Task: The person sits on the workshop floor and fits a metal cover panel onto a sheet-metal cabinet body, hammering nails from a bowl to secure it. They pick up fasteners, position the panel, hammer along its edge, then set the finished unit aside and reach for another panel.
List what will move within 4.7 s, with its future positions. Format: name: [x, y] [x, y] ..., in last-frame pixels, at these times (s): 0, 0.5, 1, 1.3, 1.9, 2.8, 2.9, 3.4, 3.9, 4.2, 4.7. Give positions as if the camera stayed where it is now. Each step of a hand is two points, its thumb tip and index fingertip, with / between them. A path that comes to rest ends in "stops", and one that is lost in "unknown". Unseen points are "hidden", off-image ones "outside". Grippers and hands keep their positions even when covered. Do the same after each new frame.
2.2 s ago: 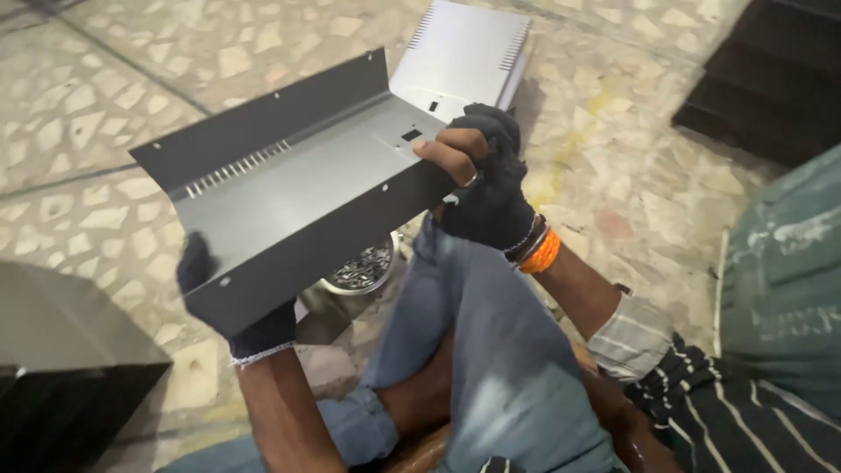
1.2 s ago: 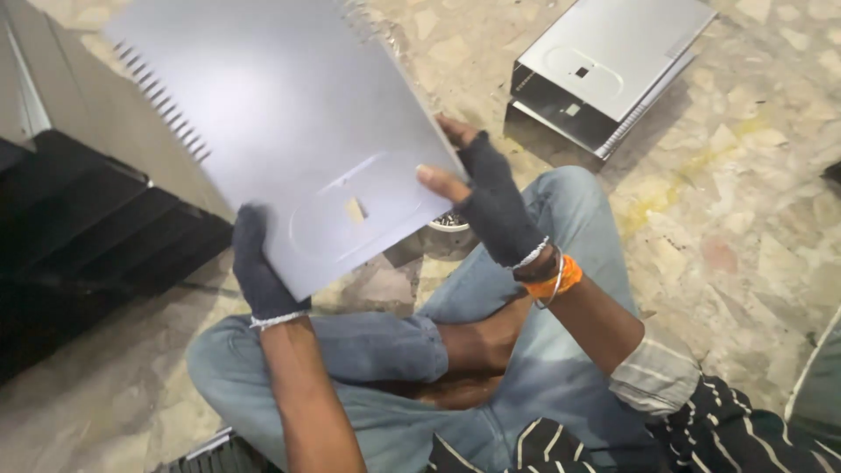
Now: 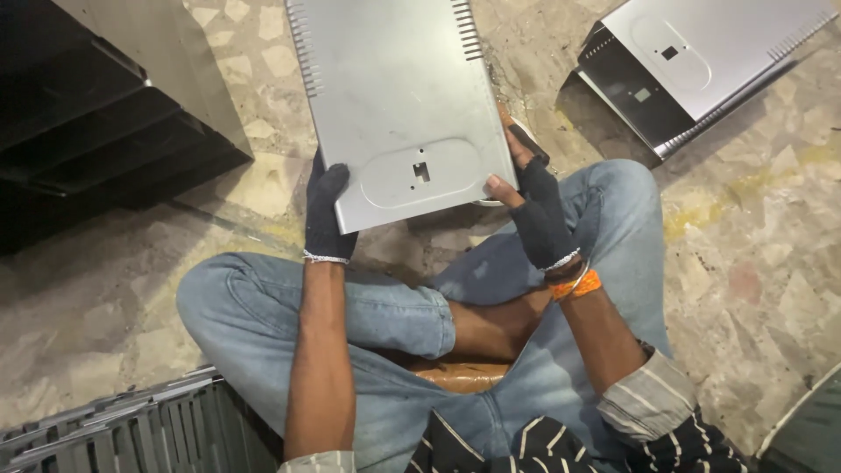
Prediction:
wooden-handled hammer: [515, 129] [515, 129] [515, 129] [515, 129] [515, 129] [528, 49] [562, 49] [516, 202] [587, 112] [479, 243] [510, 208]
right hand: [490, 184]/[500, 133] [490, 181]/[503, 131] [493, 174]/[505, 127] [494, 172]/[506, 127] [493, 170]/[501, 122] [528, 113]/[534, 107] [548, 143]/[553, 124] [487, 230]/[513, 211] [493, 207]/[527, 194] [475, 256]/[495, 241] [474, 221]/[504, 210]

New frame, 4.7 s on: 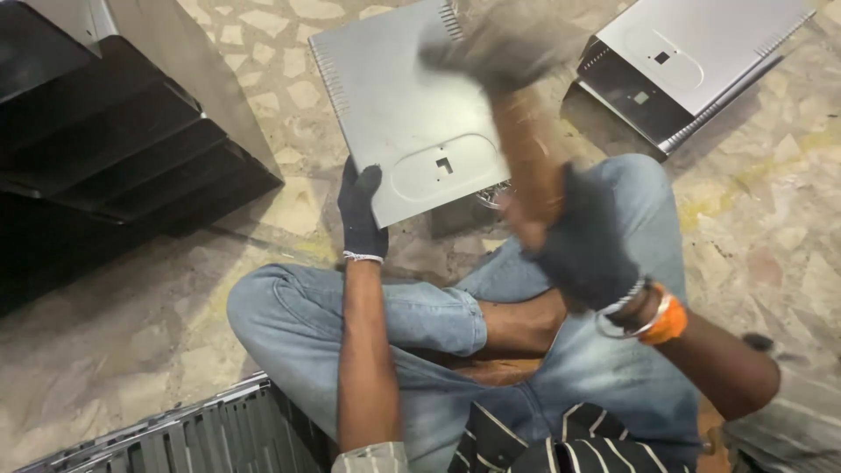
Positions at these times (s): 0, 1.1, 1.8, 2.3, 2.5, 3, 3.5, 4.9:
silver vented metal cover panel: [411, 105] [415, 107] [412, 109] [416, 106] [415, 111] [350, 39] [296, 46] [316, 85]
wooden-handled hammer: [536, 177] [677, 71] [557, 122] [520, 117] [507, 114] stops
left hand: [374, 173]/[366, 146] [374, 175]/[366, 146] [371, 179]/[364, 153] [373, 184]/[366, 158] [373, 183]/[365, 161] [358, 142]/[368, 124] [395, 115]/[384, 103] [332, 141]/[337, 136]
right hand: [499, 204]/[525, 195] [577, 112]/[582, 119] [533, 125]/[547, 129] [491, 128]/[493, 116] [505, 108]/[513, 114] [422, 86]/[436, 0] [338, 95]/[328, 41] [391, 156]/[382, 131]

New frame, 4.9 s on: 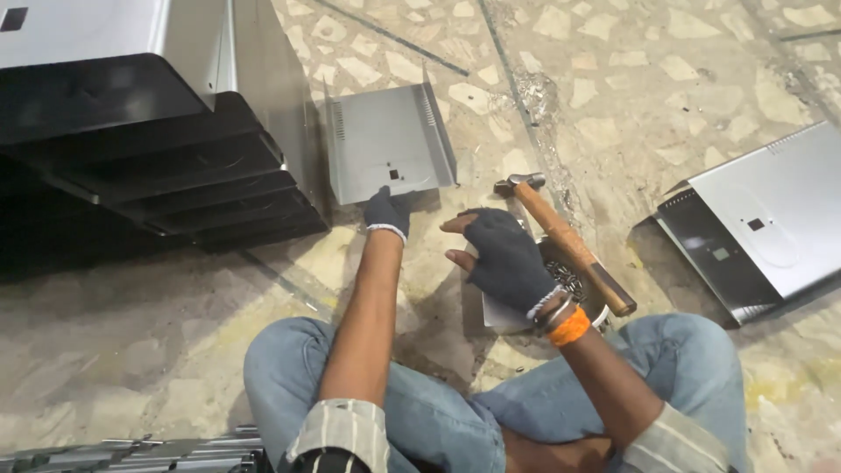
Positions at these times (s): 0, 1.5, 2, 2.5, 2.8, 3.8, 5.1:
left hand: [384, 187]/[390, 183] [463, 291]/[468, 265] [468, 302]/[470, 266] [500, 318]/[457, 252] stops
right hand: [449, 255]/[447, 229] [533, 289]/[535, 283] [547, 275]/[547, 272] [494, 311]/[495, 299] [496, 313]/[498, 301] [489, 323]/[489, 311] [522, 300]/[530, 295]

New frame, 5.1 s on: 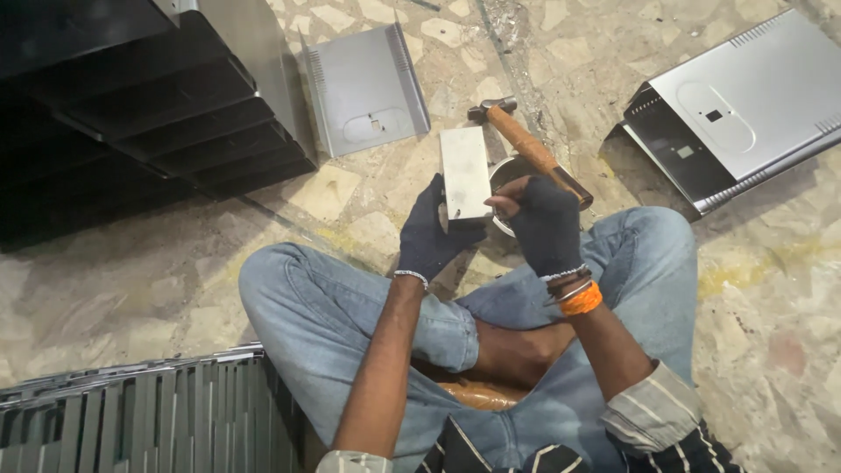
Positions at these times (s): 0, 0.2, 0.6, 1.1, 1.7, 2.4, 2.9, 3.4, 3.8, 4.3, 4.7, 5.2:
silver vented metal cover panel: [760, 92] [760, 92] [760, 92] [760, 92] [782, 102] [794, 107] [802, 111] [803, 89] [768, 76] [510, 101] [493, 118] [488, 98]
small metal nail: hidden [494, 197] [475, 167] [475, 173] [482, 180] [482, 180] [482, 180] [482, 180] hidden hidden hidden hidden
left hand: [483, 234]/[439, 175] [485, 233]/[446, 174] [488, 234]/[449, 177] [485, 236]/[447, 175] [431, 170]/[434, 135] [668, 210]/[676, 176] [694, 159]/[701, 129] [693, 151]/[694, 133] [610, 147]/[638, 123] [408, 182]/[411, 161] [405, 189]/[410, 163] [390, 173]/[398, 158]
right hand: [491, 202]/[499, 197] [499, 196]/[495, 190] [480, 181]/[474, 163] [481, 189]/[477, 163] [714, 137]/[766, 102] [730, 160]/[731, 161] [713, 171]/[715, 179] [749, 183]/[726, 169] [702, 183]/[666, 170] [585, 174]/[572, 160] [565, 180]/[561, 150] [565, 183]/[578, 126]

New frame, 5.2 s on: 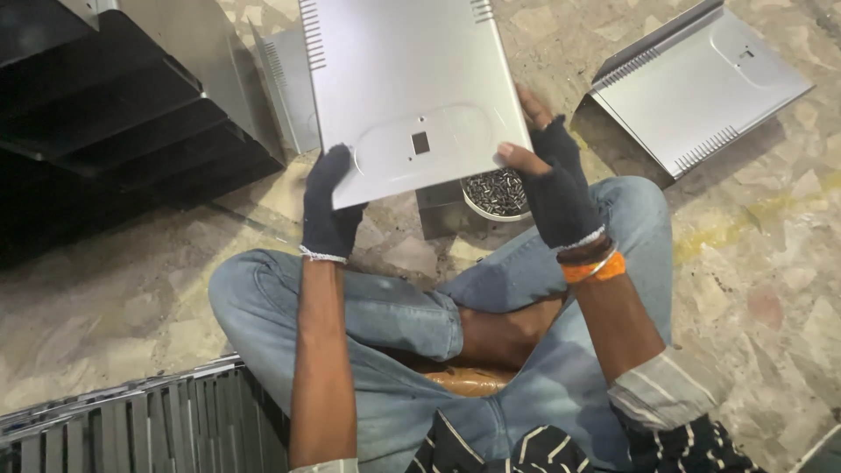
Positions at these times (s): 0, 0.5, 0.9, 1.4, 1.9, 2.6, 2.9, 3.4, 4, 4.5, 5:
silver vented metal cover panel: [410, 68] [414, 111] [413, 106] [415, 106] [417, 116] [419, 113] [418, 113] [418, 115] [420, 115] [416, 114] [412, 111]
wooden-handled hammer: [533, 135] [533, 135] [533, 135] [533, 135] [533, 135] [533, 135] [533, 135] [533, 135] [533, 135] [522, 144] [557, 106]
left hand: [337, 158]/[346, 142] [369, 192]/[363, 155] [367, 189]/[362, 154] [371, 190]/[364, 156] [374, 192]/[370, 161] [376, 190]/[373, 159] [374, 190]/[371, 161] [374, 189]/[370, 161] [376, 188]/[372, 159] [373, 187]/[372, 165] [369, 184]/[366, 157]
right hand: [505, 151]/[516, 91] [486, 188]/[504, 130] [484, 186]/[504, 121] [489, 184]/[508, 125] [497, 182]/[513, 132] [497, 175]/[509, 122] [497, 175]/[509, 123] [498, 173]/[507, 125] [502, 171]/[510, 126] [511, 150]/[527, 148] [541, 175]/[544, 162]

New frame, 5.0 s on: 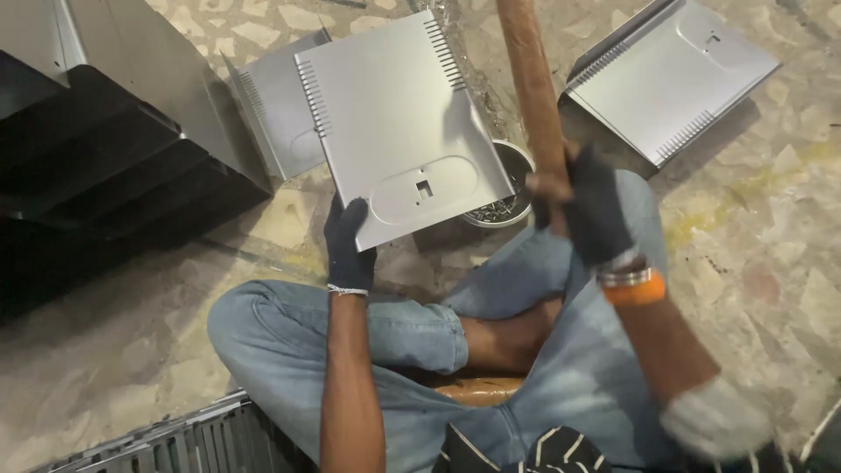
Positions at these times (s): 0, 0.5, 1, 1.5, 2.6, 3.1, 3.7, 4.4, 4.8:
silver vented metal cover panel: [397, 129] [396, 128] [398, 132] [401, 131] [401, 140] [404, 140] [410, 140] [403, 145] [408, 140]
wooden-handled hammer: [540, 112] [516, 238] [499, 232] [499, 230] [499, 264] [512, 234] [541, 188] [520, 233] [557, 145]
left hand: [360, 205]/[355, 178] [361, 206]/[355, 180] [365, 208]/[356, 180] [367, 207]/[359, 179] [368, 210]/[362, 181] [375, 211]/[364, 184] stops
right hand: [532, 182]/[533, 168] [493, 251]/[508, 219] [476, 242]/[496, 209] [480, 245]/[502, 213] [491, 279]/[508, 258] [514, 239]/[525, 218] [527, 223]/[565, 179] [500, 242]/[530, 225] [533, 147]/[540, 143]

